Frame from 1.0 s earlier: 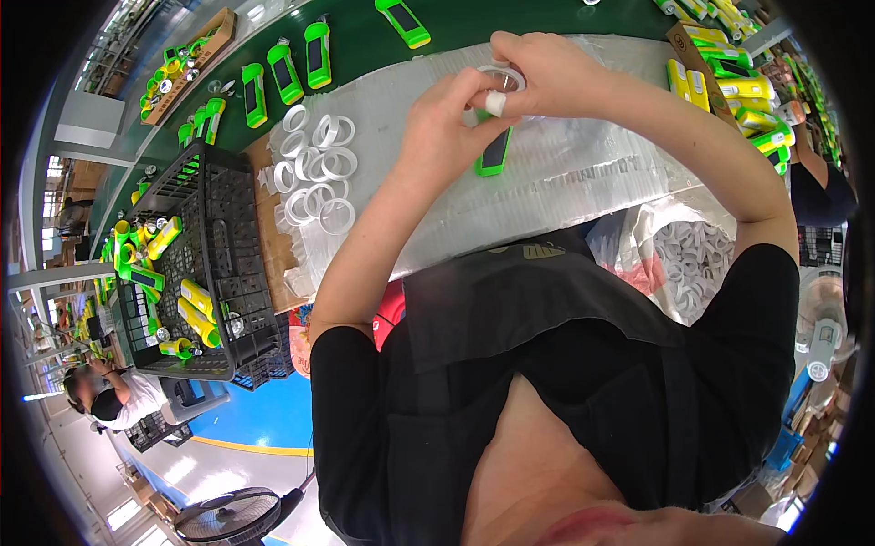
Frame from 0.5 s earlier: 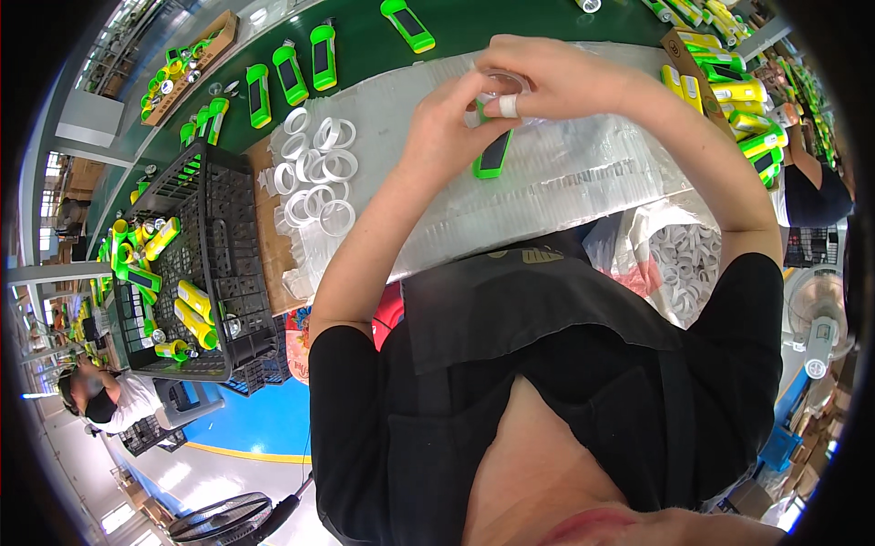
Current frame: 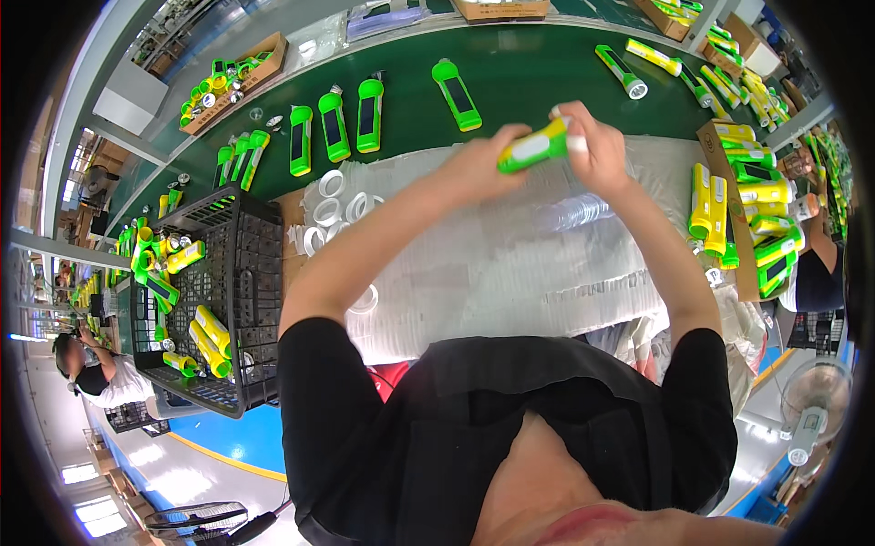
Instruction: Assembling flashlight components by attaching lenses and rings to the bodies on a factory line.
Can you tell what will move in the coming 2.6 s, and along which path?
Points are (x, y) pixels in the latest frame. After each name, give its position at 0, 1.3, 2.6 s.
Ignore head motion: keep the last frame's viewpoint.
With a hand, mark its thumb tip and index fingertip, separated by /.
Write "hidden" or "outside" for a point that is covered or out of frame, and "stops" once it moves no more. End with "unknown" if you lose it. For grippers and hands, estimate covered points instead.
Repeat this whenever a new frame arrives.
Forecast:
green and yellow flashlight: (535, 146) (624, 89) hidden
green and yellow flashlight: (457, 96) (523, 265) (578, 298)
white lens ring: (561, 120) (631, 94) hidden
small silver reflector: hidden (471, 197) (579, 254)
left hand: (523, 181)/(523, 134) (498, 178)/(512, 174) (502, 252)/(496, 203)
right hand: (562, 127)/(555, 115) (508, 222)/(501, 200) (598, 254)/(566, 235)

